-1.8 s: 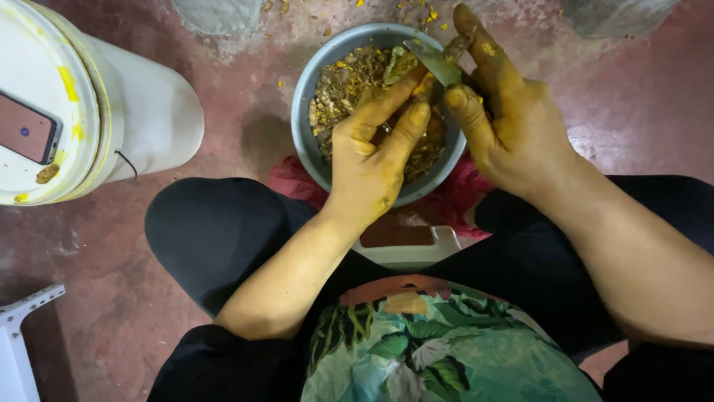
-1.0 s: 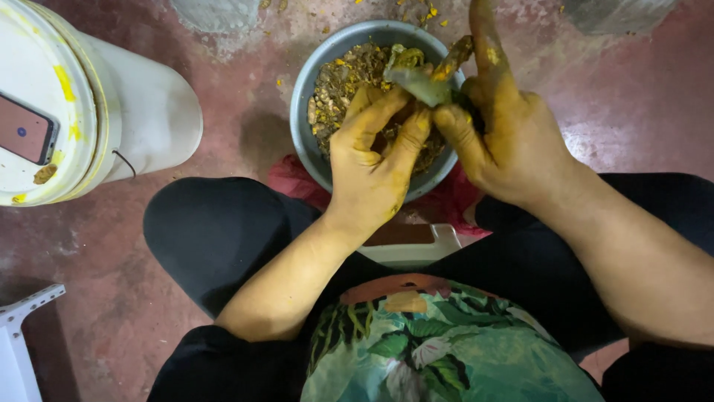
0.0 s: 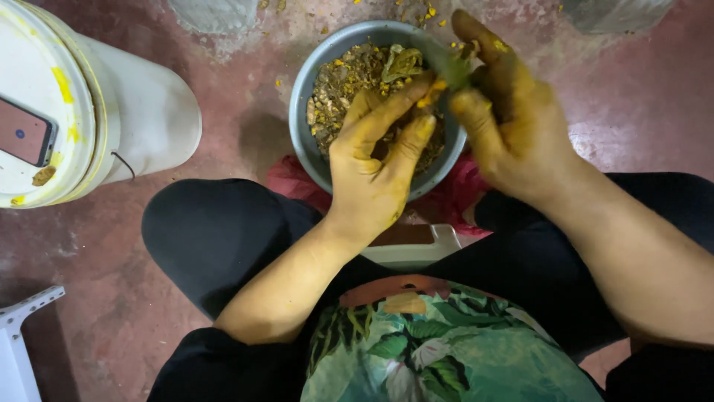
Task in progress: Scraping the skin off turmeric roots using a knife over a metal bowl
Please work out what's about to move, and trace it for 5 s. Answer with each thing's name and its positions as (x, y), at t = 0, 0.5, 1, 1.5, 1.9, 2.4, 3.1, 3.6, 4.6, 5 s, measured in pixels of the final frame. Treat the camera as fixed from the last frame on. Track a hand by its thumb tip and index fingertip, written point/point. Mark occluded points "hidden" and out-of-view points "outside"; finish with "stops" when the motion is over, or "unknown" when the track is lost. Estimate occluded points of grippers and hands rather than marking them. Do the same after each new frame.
kitchen knife with yellow-stained handle: (453, 70) (470, 54) (450, 92) (474, 59) (476, 52) (458, 81) (461, 79) (479, 42) (488, 82) (485, 62)
slender turmeric root: (440, 84) (447, 88) (447, 79) (455, 98) (461, 92) (460, 82) (462, 82) (466, 77) (465, 96) (455, 100)
left hand: (426, 120)/(419, 83) (433, 124)/(427, 88) (429, 124)/(417, 102) (428, 133)/(430, 94) (429, 128)/(434, 100) (415, 120)/(430, 101) (407, 120)/(431, 100) (426, 124)/(438, 103) (438, 124)/(448, 98) (431, 127)/(429, 92)
right hand: (458, 95)/(465, 21) (478, 85)/(462, 32) (456, 112)/(481, 11) (478, 92)/(479, 49) (482, 81)/(458, 53) (463, 111)/(471, 20) (472, 105)/(457, 36) (483, 65)/(458, 39) (496, 100)/(480, 46) (491, 94)/(463, 60)

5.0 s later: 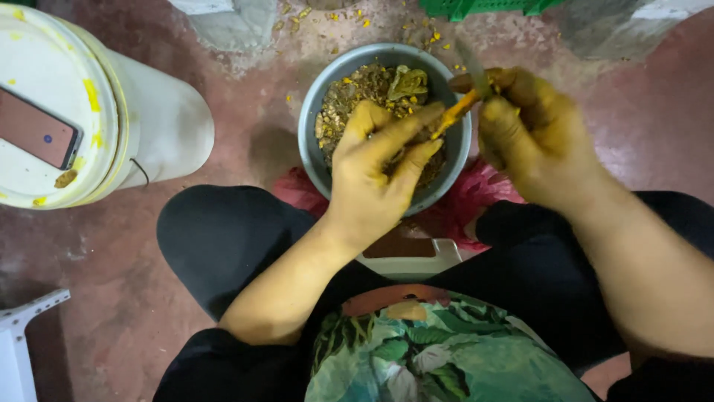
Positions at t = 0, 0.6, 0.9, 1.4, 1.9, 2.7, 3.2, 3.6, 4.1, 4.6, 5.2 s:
kitchen knife with yellow-stained handle: (480, 80) (468, 87) (492, 87) (455, 104) (444, 115) (420, 129) (412, 128) (407, 129) (419, 131) (412, 143) (424, 121)
slender turmeric root: (453, 114) (442, 115) (447, 120) (446, 107) (443, 104) (397, 116) (399, 96) (413, 107) (398, 122) (393, 128) (397, 136)
left hand: (431, 139)/(429, 107) (429, 148)/(428, 120) (426, 143)/(445, 126) (430, 139)/(423, 118) (424, 136)/(419, 120) (389, 93)/(409, 101) (394, 82)/(407, 41) (389, 82)/(441, 67) (380, 82)/(442, 68) (341, 71)/(437, 76) (347, 64)/(451, 85)
right hand: (485, 109)/(460, 78) (474, 111)/(466, 78) (487, 97)/(458, 79) (459, 130)/(464, 53) (451, 137)/(472, 45) (418, 143)/(423, 145) (421, 145)/(430, 138) (411, 148)/(425, 154) (400, 163)/(421, 158) (401, 168)/(427, 124) (403, 174)/(451, 90)

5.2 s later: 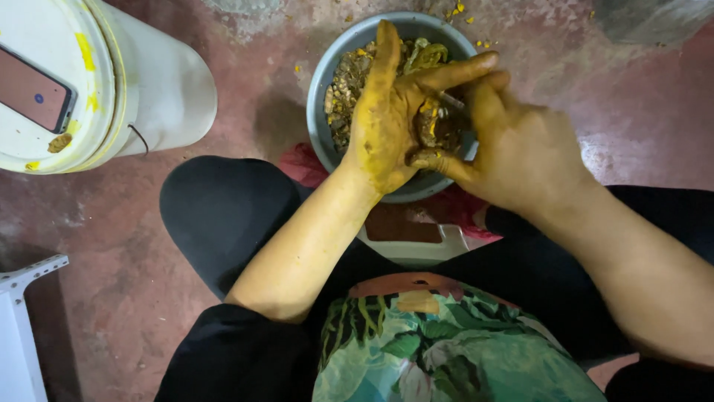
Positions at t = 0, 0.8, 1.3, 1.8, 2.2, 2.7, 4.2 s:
kitchen knife with yellow-stained handle: (455, 103) (448, 116) (439, 139) (459, 110) (453, 98) (435, 141) (446, 110)
left hand: (382, 32)/(498, 63) (381, 28)/(491, 61) (386, 27)/(485, 57) (398, 37)/(483, 30) (390, 29)/(480, 40) (380, 25)/(474, 47) (396, 28)/(491, 79)
right hand: (426, 160)/(489, 70) (424, 163)/(474, 100) (427, 156)/(457, 143) (444, 132)/(447, 146) (425, 148)/(470, 95) (422, 159)/(460, 140) (422, 168)/(449, 86)

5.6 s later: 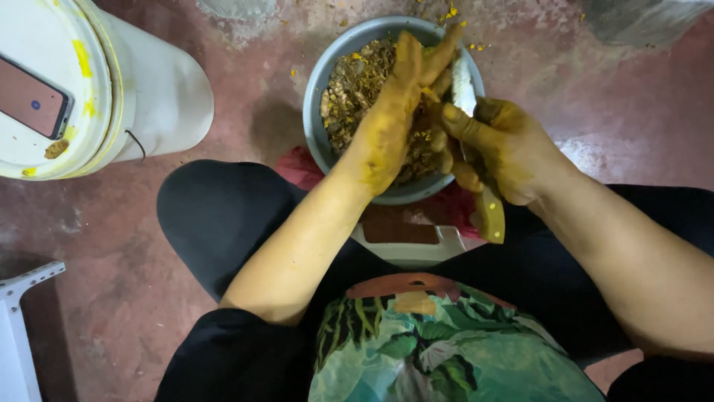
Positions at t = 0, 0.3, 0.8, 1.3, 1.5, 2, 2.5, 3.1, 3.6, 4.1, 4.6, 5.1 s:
kitchen knife with yellow-stained handle: (466, 112) (462, 104) (434, 141) (440, 127) (434, 122) (432, 141) (424, 147) (438, 140) (473, 116) (477, 114) (440, 116) (432, 136)
slender turmeric root: (432, 109) (422, 123) (423, 116) (421, 120) (419, 120) (422, 117) (417, 117) (419, 113) (432, 112) (436, 110) (421, 122) (414, 120)
left hand: (400, 48)/(468, 33) (385, 52)/(455, 37) (377, 59)/(459, 38) (364, 59)/(452, 41) (370, 59)/(454, 43) (359, 58)/(464, 43) (338, 54)/(432, 43) (338, 49)/(421, 29) (415, 68)/(460, 26) (413, 75)/(472, 29) (344, 55)/(467, 39) (341, 51)/(467, 51)
right hand: (444, 114)/(442, 138) (427, 164)/(461, 98) (416, 164)/(435, 132) (413, 167)/(450, 130) (413, 162)/(449, 118) (412, 162)/(449, 138) (411, 158)/(441, 138) (415, 164)/(446, 152) (429, 129)/(448, 98) (437, 122)/(445, 104) (415, 162)/(447, 104) (414, 163)/(445, 128)

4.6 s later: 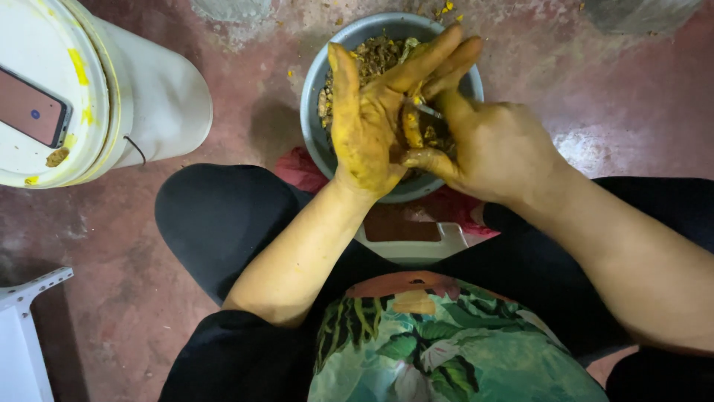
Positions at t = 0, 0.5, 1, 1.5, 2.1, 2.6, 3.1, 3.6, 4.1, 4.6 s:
kitchen knife with yellow-stained handle: (434, 113) (427, 133) (439, 120) (446, 127) (426, 155) (450, 115) (433, 132) (449, 102) (444, 115) (433, 117)
left hand: (332, 55)/(456, 35) (329, 51)/(456, 47) (343, 55)/(469, 55) (355, 61)/(466, 51) (346, 46)/(455, 38) (423, 71)/(459, 7) (414, 71)/(461, 30) (412, 61)/(450, 37) (414, 64)/(457, 19) (416, 62)/(450, 12)
right hand: (410, 160)/(441, 100) (409, 160)/(440, 124) (409, 159)/(454, 120) (413, 161)/(472, 130) (413, 167)/(457, 151) (410, 164)/(447, 93) (419, 144)/(449, 123) (412, 154)/(469, 105) (409, 165)/(451, 116) (443, 136)/(461, 116)

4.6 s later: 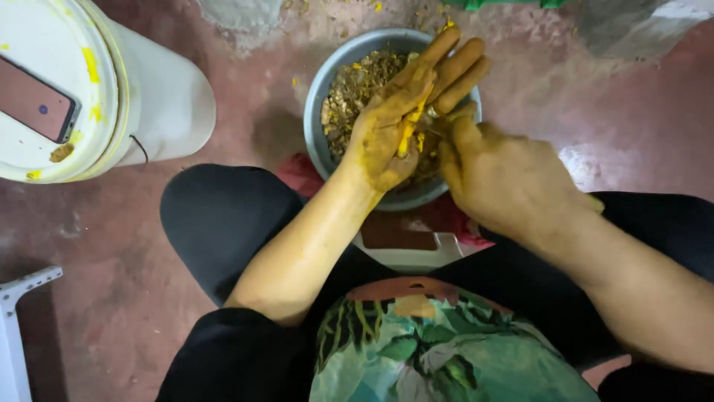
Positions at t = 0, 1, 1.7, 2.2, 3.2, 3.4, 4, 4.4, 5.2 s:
kitchen knife with yellow-stained handle: (437, 128) (426, 148) (430, 133) (427, 145) (425, 156) (427, 156) (453, 167) (449, 169) (448, 193)
slender turmeric root: (412, 118) (407, 118) (420, 114) (413, 116) (420, 120) (418, 119) (362, 20) hidden hidden
left hand: (426, 76)/(456, 32) (420, 68)/(450, 33) (420, 70)/(447, 38) (418, 74)/(432, 40) (418, 71)/(440, 32) (412, 68)/(435, 32) outside outside (386, 153)/(379, 141)
right hand: (446, 147)/(464, 129) (418, 166)/(443, 148) (407, 164)/(444, 122) (407, 162)/(438, 135) (408, 168)/(434, 148) (409, 166)/(443, 146) (443, 191)/(469, 166) (445, 196)/(464, 174) (447, 218)/(463, 197)

